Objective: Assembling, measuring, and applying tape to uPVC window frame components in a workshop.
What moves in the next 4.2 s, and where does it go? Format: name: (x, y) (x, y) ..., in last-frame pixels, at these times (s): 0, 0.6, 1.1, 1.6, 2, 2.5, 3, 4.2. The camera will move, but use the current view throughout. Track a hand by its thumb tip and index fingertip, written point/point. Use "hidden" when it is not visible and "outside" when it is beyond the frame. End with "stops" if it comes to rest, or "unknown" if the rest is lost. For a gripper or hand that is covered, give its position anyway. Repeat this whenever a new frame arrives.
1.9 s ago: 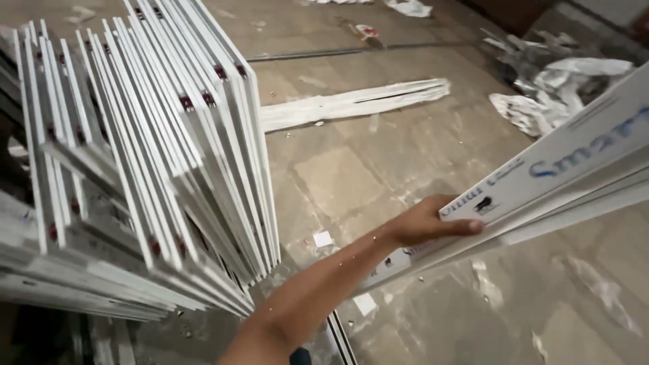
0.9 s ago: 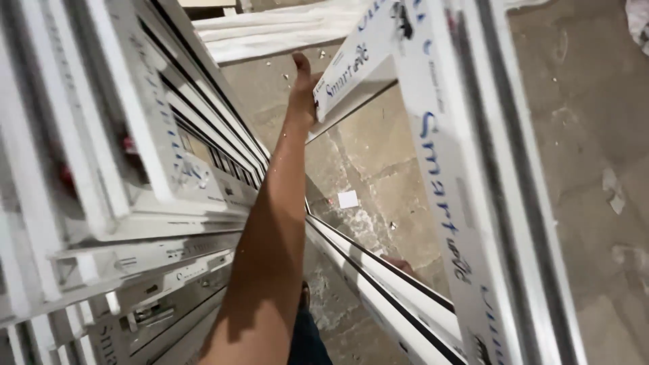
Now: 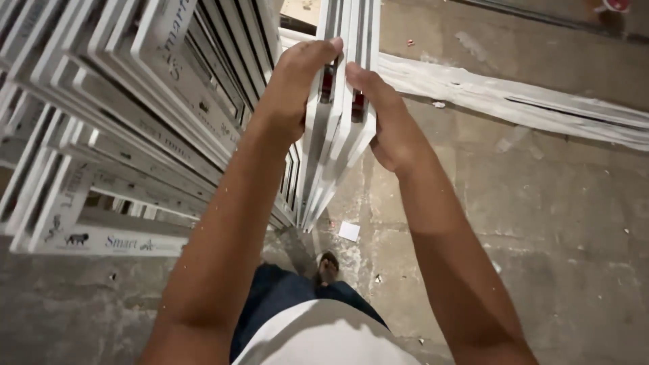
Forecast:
pair of large white window sashes with red rollers: (340, 101) (329, 99) (344, 87) (333, 62) (331, 53) (310, 40) (345, 29) hidden
left hand: (327, 44)/(339, 59) (301, 38)/(315, 43) (312, 36)/(321, 49) (266, 37)/(285, 38) (300, 65)/(258, 19) (274, 68)/(255, 39) (321, 210)/(319, 198) outside
right hand: (358, 69)/(335, 74) (337, 63)/(319, 72) (336, 47)/(321, 52) (322, 45)/(303, 53) (308, 28)/(300, 38) (303, 47)/(297, 49) (370, 144)/(367, 158) (45, 356)/(66, 344)

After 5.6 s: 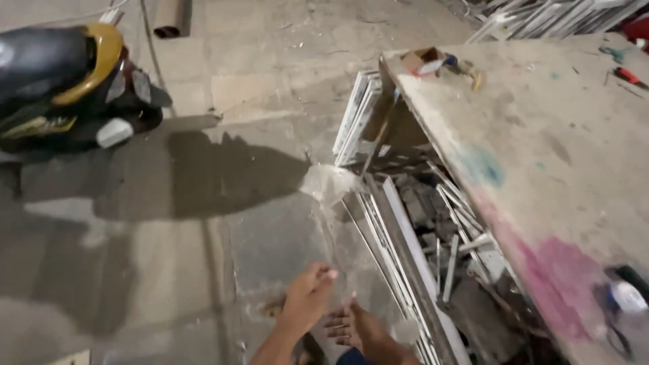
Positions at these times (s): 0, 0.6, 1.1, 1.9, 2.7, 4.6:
pair of small white uPVC window frames: (357, 109) (357, 109) (403, 108) (380, 93) (316, 97) (555, 99)
left hand: (332, 274)/(331, 271) (289, 101)/(278, 105) unknown
right hand: (351, 297)/(330, 320) (336, 65)/(328, 74) (373, 49)/(392, 56) (385, 18)/(411, 23) outside/(321, 2) (405, 120)/(406, 128)

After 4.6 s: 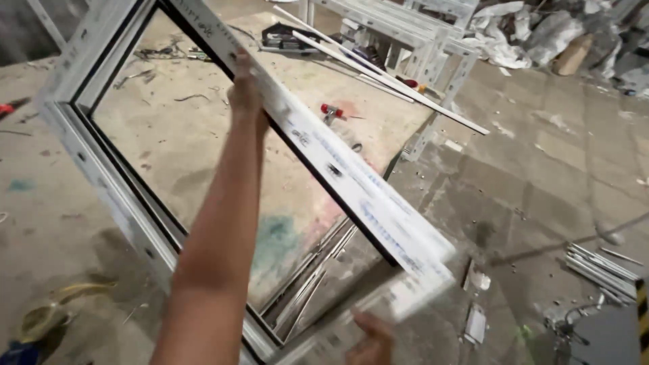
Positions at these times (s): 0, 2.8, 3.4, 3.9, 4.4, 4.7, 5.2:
pair of small white uPVC window frames: (243, 182) hidden hidden (338, 70) stops
long white beading strips with black gasket: (380, 76) (411, 46) (433, 23) (411, 65) outside outside outside
left hand: (243, 55)/(260, 73) (439, 95)/(429, 97) (407, 75)/(410, 79) (397, 95)/(398, 97) outside outside outside
right hand: (344, 344)/(343, 339) (449, 107)/(453, 101) unknown

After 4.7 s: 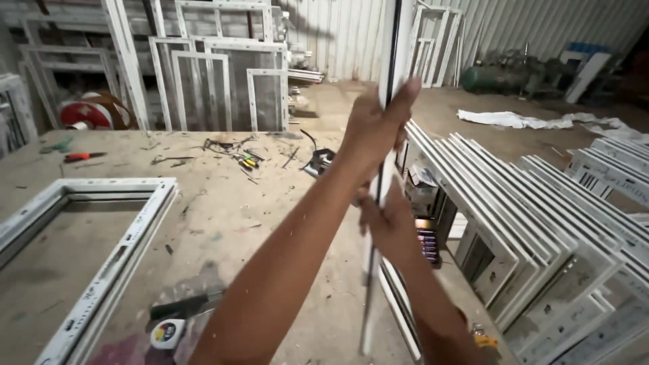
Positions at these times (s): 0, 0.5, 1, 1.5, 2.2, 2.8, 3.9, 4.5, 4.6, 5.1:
long white beading strips with black gasket: (387, 142) (388, 156) (347, 195) (335, 207) (332, 195) (337, 193) (341, 190) (308, 88) (307, 99) (254, 154)
short white beading strips: (401, 309) (401, 309) (401, 309) (401, 309) (397, 266) (386, 261) (382, 247) (349, 68) (329, 63) (267, 139)
left hand: (417, 88)/(407, 113) (421, 145)/(407, 149) (373, 164)/(370, 174) (362, 170)/(354, 186) (359, 174)/(348, 195) (364, 180)/(351, 199) (374, 184)/(365, 193) (356, 201)/(357, 187) (353, 200)/(357, 189) (332, 219)/(343, 219)
right hand: (361, 198)/(366, 190) (351, 217)/(346, 195) (330, 233)/(322, 231) (318, 255)/(319, 239) (398, 284)/(407, 280) (387, 283)/(398, 278) (380, 272)/(373, 272) (353, 79)/(337, 100) (331, 71)/(312, 94) (275, 153)/(265, 162)

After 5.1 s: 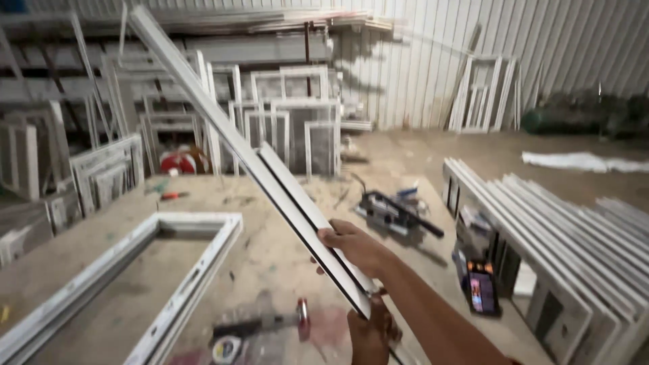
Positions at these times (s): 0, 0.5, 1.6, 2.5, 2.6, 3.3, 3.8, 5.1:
long white beading strips with black gasket: (304, 228) (255, 321) outside outside outside outside outside outside
short white beading strips: (314, 218) (268, 305) outside outside outside outside outside outside
left hand: (377, 293)/(388, 294) outside/(377, 346) outside outside outside outside outside outside
right hand: (321, 229)/(313, 237) (288, 356)/(293, 327) outside outside outside outside outside outside

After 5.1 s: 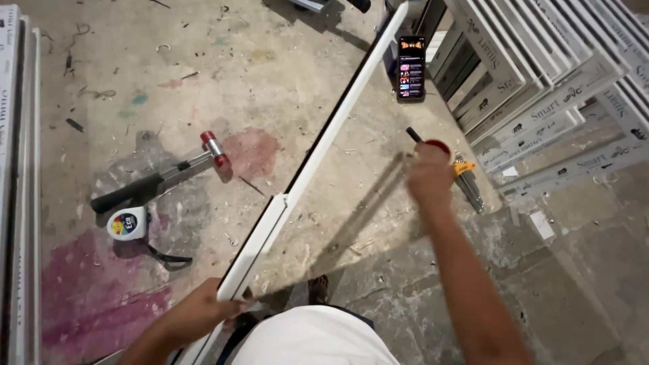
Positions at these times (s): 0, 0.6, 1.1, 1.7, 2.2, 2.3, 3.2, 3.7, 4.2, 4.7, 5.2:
long white beading strips with black gasket: (284, 213) (276, 191) (258, 189) (280, 229) (284, 248) (284, 249) (281, 258) (280, 252) (278, 258) stops
short white beading strips: (253, 246) (251, 226) (254, 179) (292, 197) (309, 215) (307, 216) (316, 222) (308, 217) (310, 219) (315, 227) (312, 223)
masking tape roll with red core: (433, 154) (385, 158) (299, 238) (257, 314) (264, 309) (266, 309) (240, 341) (233, 333) (240, 338) (241, 345) (237, 350)
left hand: (243, 307)/(245, 305) (244, 289)/(247, 282) (249, 257)/(256, 246) (265, 272)/(278, 260) (285, 279)/(283, 271) (285, 279)/(283, 273) (279, 287)/(280, 279) (278, 282)/(277, 276) (279, 286)/(281, 278) (282, 294)/(283, 287) (276, 290)/(277, 281)
right hand: (405, 170)/(412, 159) (405, 166)/(397, 162) (333, 243)/(338, 206) (319, 294)/(313, 260) (323, 300)/(316, 273) (329, 302)/(327, 283) (314, 279)/(313, 271) (331, 283)/(330, 277) (318, 277)/(311, 271) (327, 296)/(323, 280) (322, 283)/(314, 270)

